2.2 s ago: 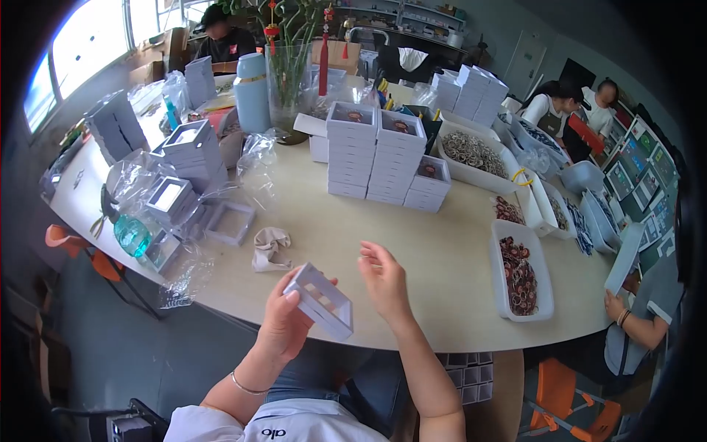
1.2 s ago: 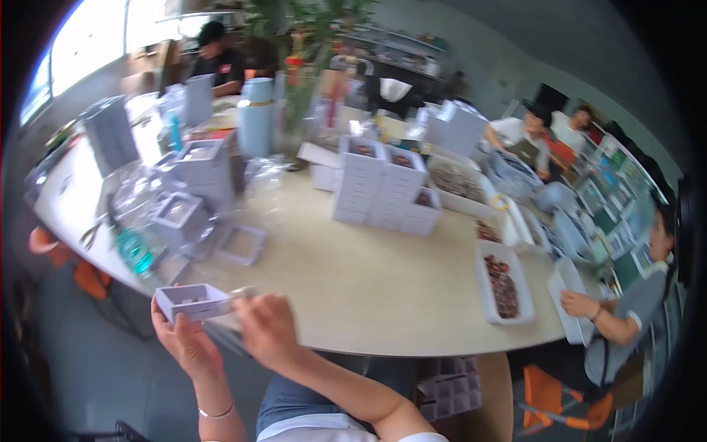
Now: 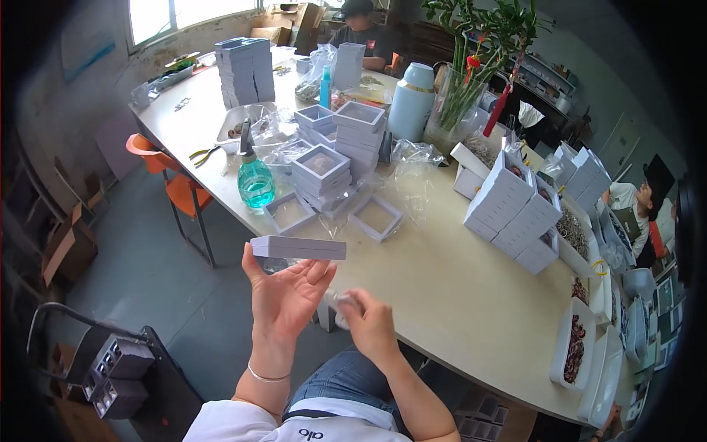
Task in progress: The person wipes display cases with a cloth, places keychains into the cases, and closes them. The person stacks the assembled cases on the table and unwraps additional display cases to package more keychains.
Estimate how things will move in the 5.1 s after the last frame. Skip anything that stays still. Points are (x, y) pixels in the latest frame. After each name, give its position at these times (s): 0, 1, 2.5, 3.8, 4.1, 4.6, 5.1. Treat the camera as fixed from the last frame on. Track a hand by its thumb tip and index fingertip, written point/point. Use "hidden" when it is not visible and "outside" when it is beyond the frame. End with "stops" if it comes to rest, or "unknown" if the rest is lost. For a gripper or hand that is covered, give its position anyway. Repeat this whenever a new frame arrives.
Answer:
white hinged display case: (298, 249) (459, 332) (501, 346) (494, 320) stops
beige wiping cloth: (345, 309) (371, 257) stops
red cartoon figure keychain: hidden hidden hidden (586, 337) (519, 345) (489, 374) (509, 339)
left hand: (243, 243)/(317, 243) (456, 370)/(475, 293) (508, 371)/(505, 320) (494, 349)/(501, 333) (505, 353)/(509, 343) (483, 369)/(481, 376) (490, 323)/(488, 332)
right hand: (342, 304)/(344, 297) (460, 365)/(494, 306) (542, 348)/(538, 345) (587, 339)/(590, 327) (522, 349)/(530, 331) (493, 387)/(499, 377) (519, 351)/(525, 346)

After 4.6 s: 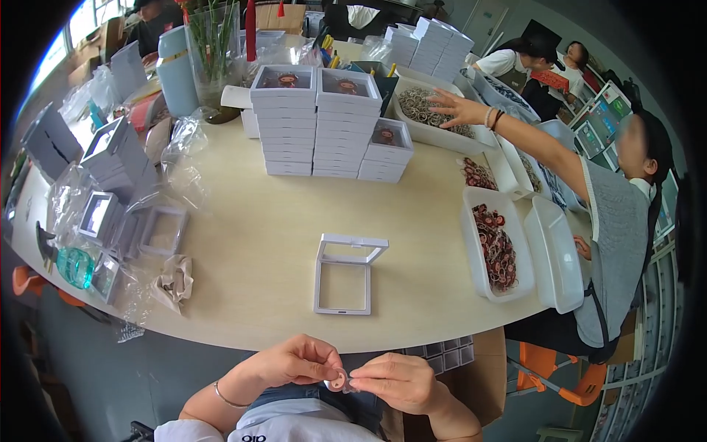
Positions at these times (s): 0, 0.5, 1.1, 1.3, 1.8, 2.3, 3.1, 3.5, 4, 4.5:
red cartoon figure keychain: (340, 380) (359, 314) (361, 276) (359, 276) (350, 272) (342, 277) stops
left hand: (334, 371)/(339, 376) (322, 302)/(329, 310) (325, 270)/(318, 268) (325, 270)/(316, 269) (322, 271)/(313, 268) (322, 270)/(312, 268) (318, 315)/(320, 258) (320, 317)/(328, 264) (317, 318)/(320, 257) (315, 314)/(316, 256)
right hand: (360, 388)/(356, 380) (386, 320)/(390, 314) (382, 286)/(387, 281) (379, 285)/(384, 280) (360, 295)/(358, 285) (356, 305)/(353, 294) (341, 301)/(356, 270) (343, 301)/(356, 271) (350, 299)/(365, 272) (346, 298)/(362, 280)

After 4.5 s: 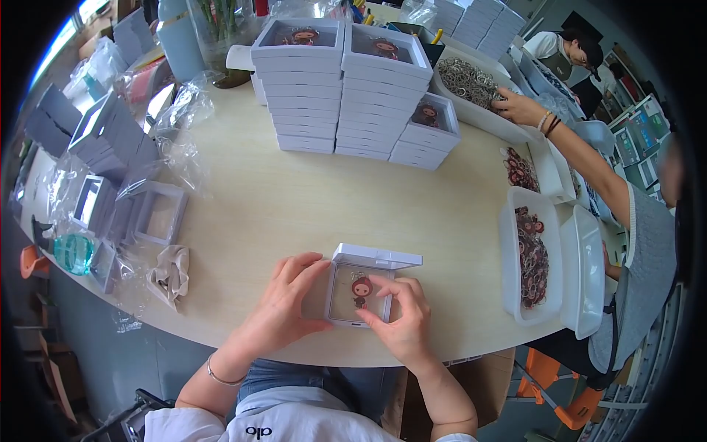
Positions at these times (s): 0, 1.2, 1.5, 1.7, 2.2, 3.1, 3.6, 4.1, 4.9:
white hinged display case: (363, 288) (360, 296) (362, 296) (365, 297) (388, 282) (453, 218) (481, 138) (439, 107) (438, 110)
red cartoon figure keychain: (361, 288) (359, 293) (362, 292) (364, 293) (389, 277) (455, 212) (482, 136) (436, 104) (434, 108)
left hand: (325, 327)/(331, 263) (333, 337)/(326, 255) (339, 330)/(336, 260) (336, 331)/(334, 261) (317, 293)/(296, 243) (318, 295)/(300, 249) (323, 298)/(305, 251) (319, 297)/(304, 252) (152, 250)/(132, 218)
right hand: (362, 311)/(383, 295) (369, 342)/(364, 312) (354, 363)/(357, 321) (362, 360)/(384, 300) (389, 317)/(440, 254) (438, 260)/(516, 192) (470, 187)/(522, 117) (445, 140)/(457, 86) (195, 280)/(186, 267)

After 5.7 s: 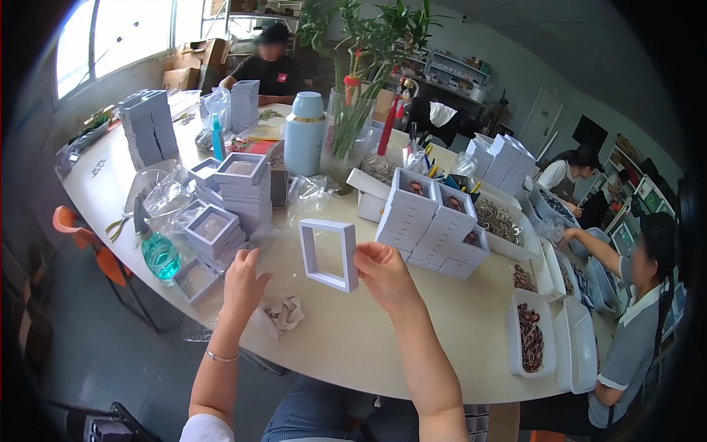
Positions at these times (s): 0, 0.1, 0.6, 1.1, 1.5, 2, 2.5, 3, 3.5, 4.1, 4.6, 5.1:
white hinged display case: (328, 255) (351, 269) (401, 352) (429, 374) (423, 381) (415, 375) (411, 379) (415, 377) (414, 400) (423, 423) (432, 408) (269, 324)
clear plastic wrapper: (267, 252) (288, 261) (271, 263) (271, 263) (271, 263) (271, 263) (271, 263) (271, 263) (271, 263) (271, 263) (271, 263) hidden
left hand: (268, 279)/(256, 244) (292, 289)/(272, 253) (399, 367)/(414, 325) (418, 390)/(441, 338) (420, 379)/(421, 349) (423, 394)/(418, 344) (373, 335)/(396, 341) (369, 390)/(356, 396) (412, 433)/(417, 372) outside/(425, 396) (415, 433)/(427, 384) (215, 362)/(256, 309)
right hand: (354, 254)/(347, 253) (372, 279)/(369, 275) (405, 383)/(413, 376) (429, 405)/(437, 339) (411, 406)/(440, 346) (411, 405)/(436, 343) (408, 402)/(429, 345) (402, 409)/(438, 355) (404, 433)/(428, 379) outside/(436, 406) (468, 420)/(453, 376) (275, 318)/(277, 309)

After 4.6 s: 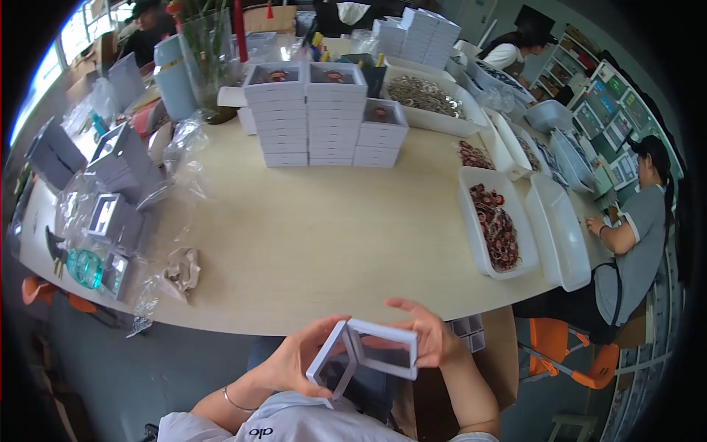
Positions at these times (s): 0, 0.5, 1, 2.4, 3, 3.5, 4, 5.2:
beige wiping cloth: (181, 272) (182, 267) (499, 293) (202, 309) (260, 218) (168, 338) (166, 269) (166, 269)
white hinged display case: (359, 354) (130, 301) (159, 279) (74, 311) (58, 330) (58, 323) (185, 269) (353, 264)
left hand: (334, 396)/(349, 319) (102, 355)/(122, 286) (119, 333)/(152, 255) (62, 372)/(67, 296) (59, 389)/(53, 317) (65, 387)/(58, 315) (170, 321)/(168, 252) (315, 309)/(307, 261)
right hand: (414, 365)/(385, 302) (179, 282)/(179, 271) (498, 297)/(504, 289) (220, 322)/(200, 314) (270, 219)/(263, 210) (164, 329)/(152, 323) (264, 243)/(260, 231) (504, 200)/(502, 198)

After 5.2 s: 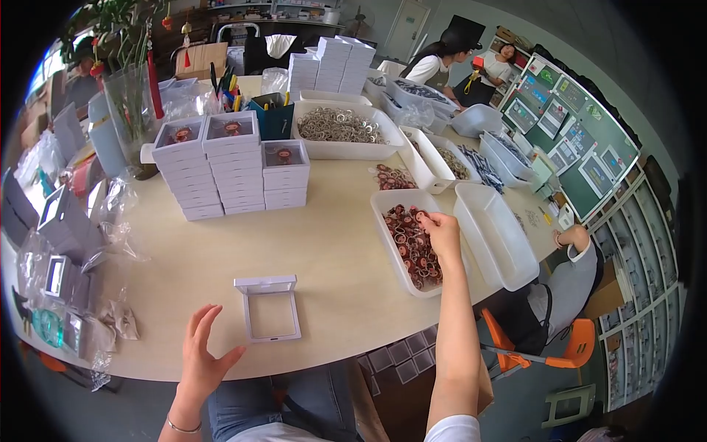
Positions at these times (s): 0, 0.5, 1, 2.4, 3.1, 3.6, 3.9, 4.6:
red cartoon figure keychain: (421, 218) (308, 327) (253, 368) (284, 312) (271, 307) stops
left hand: (240, 353)/(222, 310) (271, 358)/(279, 353) (238, 352)/(255, 352) (250, 302)/(242, 303) (248, 300)/(239, 300) (249, 300)/(239, 299) (249, 307)/(235, 301) (252, 343)/(236, 308)
right hand: (420, 219)/(419, 217) (319, 327)/(312, 318) (261, 368)/(248, 353) (291, 328)/(294, 316) (276, 326)/(276, 316) (273, 331)/(274, 318) (272, 330)/(272, 317) (272, 329)/(272, 301)

